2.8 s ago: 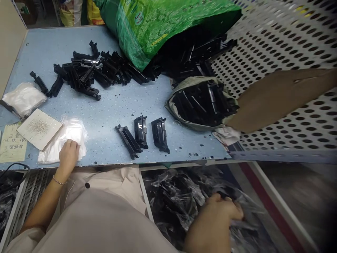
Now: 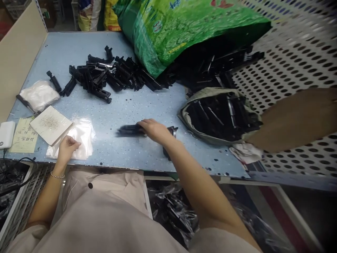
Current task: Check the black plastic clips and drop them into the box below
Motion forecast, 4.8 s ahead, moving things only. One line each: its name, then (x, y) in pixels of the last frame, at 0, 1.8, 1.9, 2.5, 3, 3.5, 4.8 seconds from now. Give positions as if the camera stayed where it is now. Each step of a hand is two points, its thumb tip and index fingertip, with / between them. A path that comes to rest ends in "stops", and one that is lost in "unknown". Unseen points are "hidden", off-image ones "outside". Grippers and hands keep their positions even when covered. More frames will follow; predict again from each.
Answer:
black plastic clip: (171, 138) (171, 138) (171, 138) (125, 134) (135, 139) (127, 153) hidden
left hand: (81, 143)/(73, 143) (99, 138)/(98, 139) (98, 138)/(97, 140) (97, 142)/(90, 141) (98, 140)/(105, 131) (105, 145)/(108, 133) (102, 149)/(107, 140)
right hand: (139, 128)/(135, 126) (247, 191)/(247, 195) (227, 171)/(227, 168) (125, 138)/(121, 138) (132, 147)/(128, 149) (126, 157)/(120, 157) (266, 196)/(272, 205)

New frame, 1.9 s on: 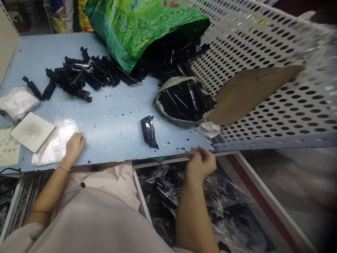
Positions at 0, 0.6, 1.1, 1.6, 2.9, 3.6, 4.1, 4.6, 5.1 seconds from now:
black plastic clip: (149, 131) (105, 130) (112, 134) (108, 148) hidden hidden hidden hidden hidden
black plastic clip: (81, 93) (81, 93) (81, 93) (81, 93) (81, 93) (80, 108) (91, 133) (83, 130) (84, 133)
left hand: (83, 138)/(83, 141) (82, 142)/(75, 142) (83, 140)/(88, 131) (89, 144)/(89, 132) (88, 148)/(91, 139) (77, 132)/(73, 125) (94, 128)/(90, 120) (85, 121)/(85, 120) (89, 131)/(83, 120)
right hand: (194, 148)/(194, 146) (107, 134)/(104, 134) (112, 141)/(111, 144) (109, 151)/(105, 152) (223, 163)/(228, 169) (88, 108)/(85, 112) (95, 121)/(97, 127) (95, 140)/(97, 145) (89, 122)/(93, 131)

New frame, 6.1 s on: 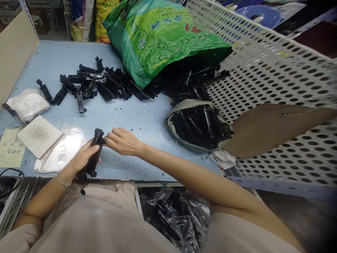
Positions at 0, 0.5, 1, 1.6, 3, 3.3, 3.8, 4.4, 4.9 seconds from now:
black plastic clip: (94, 153) (93, 152) (94, 149) (119, 158) stops
black plastic clip: (90, 88) (90, 88) (90, 88) (81, 129) (86, 140) (99, 158) (113, 157) stops
black plastic clip: (81, 100) (81, 100) (81, 100) (81, 100) (81, 100) (91, 109) (84, 131) (92, 142) (102, 159)
left hand: (99, 144)/(101, 140) (97, 144)/(97, 137) (99, 145)/(101, 140) (84, 125)/(79, 119) (85, 133)/(91, 135) (98, 152)/(96, 143) (86, 126)/(87, 124) (93, 132)/(92, 128) (97, 147)/(97, 139)
right hand: (103, 144)/(108, 144) (100, 142)/(103, 143) (92, 118)/(94, 120) (91, 128)/(91, 128) (93, 160)/(97, 158) (94, 119)/(96, 118) (98, 127)/(97, 136) (93, 162)/(96, 158) (108, 95)/(108, 91)

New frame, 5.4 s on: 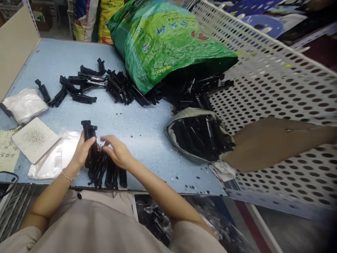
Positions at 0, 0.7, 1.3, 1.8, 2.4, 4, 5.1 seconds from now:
black plastic clip: (91, 143) (86, 148) (92, 166) (110, 168) stops
black plastic clip: (114, 92) (114, 92) (114, 97) (91, 145) (86, 167) (104, 166) (67, 159)
left hand: (95, 136)/(93, 131) (88, 138)/(87, 134) (91, 149)/(91, 141) (95, 136)/(95, 131) (95, 155)/(91, 141) (91, 162)/(88, 152) (65, 160)/(59, 158)
right hand: (102, 151)/(97, 140) (94, 162)/(98, 163) (115, 106)/(113, 104) (110, 142)/(107, 137) (96, 151)/(98, 151) (104, 180)/(105, 167) (80, 161)/(77, 161)

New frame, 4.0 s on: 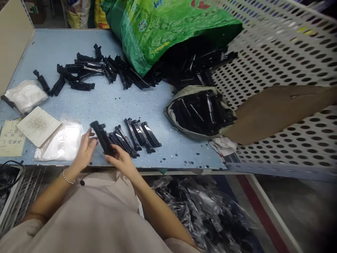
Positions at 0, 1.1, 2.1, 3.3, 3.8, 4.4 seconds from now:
black plastic clip: (125, 141) (125, 141) (125, 141) (125, 141) (116, 133) (125, 133)
black plastic clip: (115, 143) (115, 143) (115, 143) (115, 143) (115, 143) (101, 144)
black plastic clip: (102, 138) (67, 133) (71, 140) hidden hidden hidden
left hand: (91, 141)/(88, 133) (67, 142)/(62, 141) (61, 143)/(64, 135) (85, 148)/(80, 144) (75, 143)/(73, 144) (79, 144)/(77, 144)
right hand: (104, 157)/(106, 146) (81, 141)/(79, 142) (85, 149)/(82, 150) (199, 182)/(197, 180) (113, 149)/(116, 143) (103, 152)/(102, 149)

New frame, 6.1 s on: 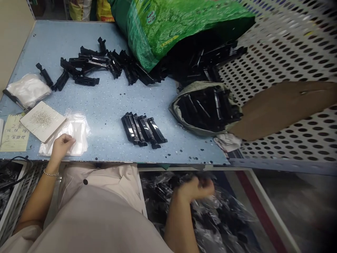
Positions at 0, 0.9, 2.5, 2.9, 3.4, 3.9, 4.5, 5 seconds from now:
black plastic clip: (144, 130) (144, 130) (144, 130) (129, 122) (98, 127) (98, 129) (99, 136) (106, 155)
black plastic clip: (132, 129) (84, 128) hidden hidden hidden hidden hidden hidden
small clear plastic bag: hidden hidden hidden hidden hidden hidden (91, 146) (97, 144)
left hand: (75, 140)/(72, 142) (67, 143)/(72, 141) (85, 136)/(85, 138) (78, 135)/(74, 134) (81, 139)/(75, 138) (81, 140)/(81, 137) (88, 142)/(90, 138) (90, 145)/(96, 135)
right hand: (189, 159)/(186, 151) (85, 134)/(84, 136) (208, 159)/(207, 156) (132, 129)/(135, 125) (97, 137)/(99, 137) (98, 139)/(98, 139) (102, 144)/(102, 144) (110, 161)/(107, 162)

